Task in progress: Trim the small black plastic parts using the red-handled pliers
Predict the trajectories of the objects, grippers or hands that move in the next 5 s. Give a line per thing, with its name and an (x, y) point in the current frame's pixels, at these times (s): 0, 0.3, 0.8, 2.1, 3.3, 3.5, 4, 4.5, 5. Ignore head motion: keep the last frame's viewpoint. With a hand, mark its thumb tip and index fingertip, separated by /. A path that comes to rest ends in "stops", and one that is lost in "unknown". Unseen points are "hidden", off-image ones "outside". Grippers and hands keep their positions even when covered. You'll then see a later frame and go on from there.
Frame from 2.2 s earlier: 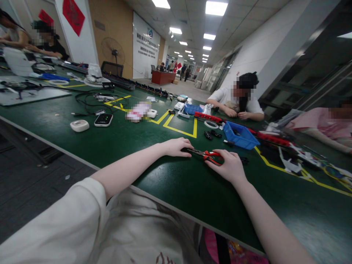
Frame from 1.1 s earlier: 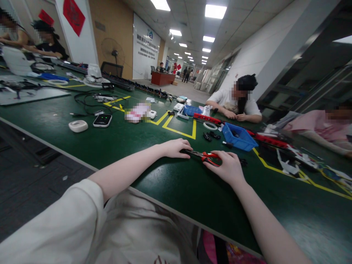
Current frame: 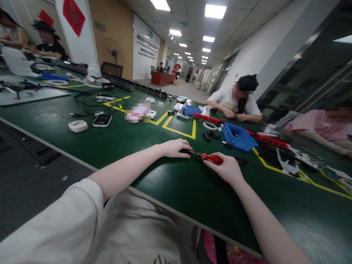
right hand: (205, 160)/(209, 158) (204, 161)/(210, 157) (205, 160)/(210, 154) (205, 162)/(210, 154) (208, 161)/(214, 152) (208, 160)/(214, 152) (208, 161)/(212, 153) (206, 161)/(210, 154) (206, 161)/(211, 156)

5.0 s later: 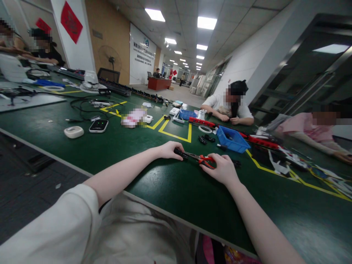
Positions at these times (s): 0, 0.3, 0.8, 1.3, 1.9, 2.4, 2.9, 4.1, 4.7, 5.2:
red-handled pliers: (202, 159) (202, 159) (201, 158) (202, 159) (201, 158) (204, 160) (205, 159) (209, 151) (200, 157) (202, 156)
right hand: (201, 164)/(206, 159) (202, 164)/(206, 158) (201, 163)/(207, 157) (203, 163)/(207, 155) (201, 163)/(206, 154) (203, 165)/(209, 156) (204, 165)/(209, 154) (201, 153)/(209, 153) (193, 156)/(202, 159) (205, 151)/(205, 156)

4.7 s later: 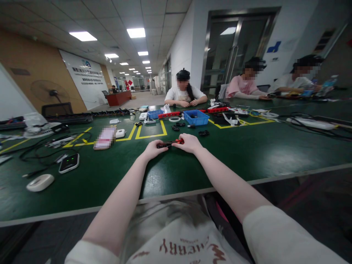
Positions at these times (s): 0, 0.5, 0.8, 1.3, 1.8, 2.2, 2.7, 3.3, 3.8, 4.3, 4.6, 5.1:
right hand: (172, 144)/(180, 143) (179, 135)/(182, 139) (177, 138)/(181, 141) (178, 136)/(182, 139) (179, 141)/(181, 137) stops

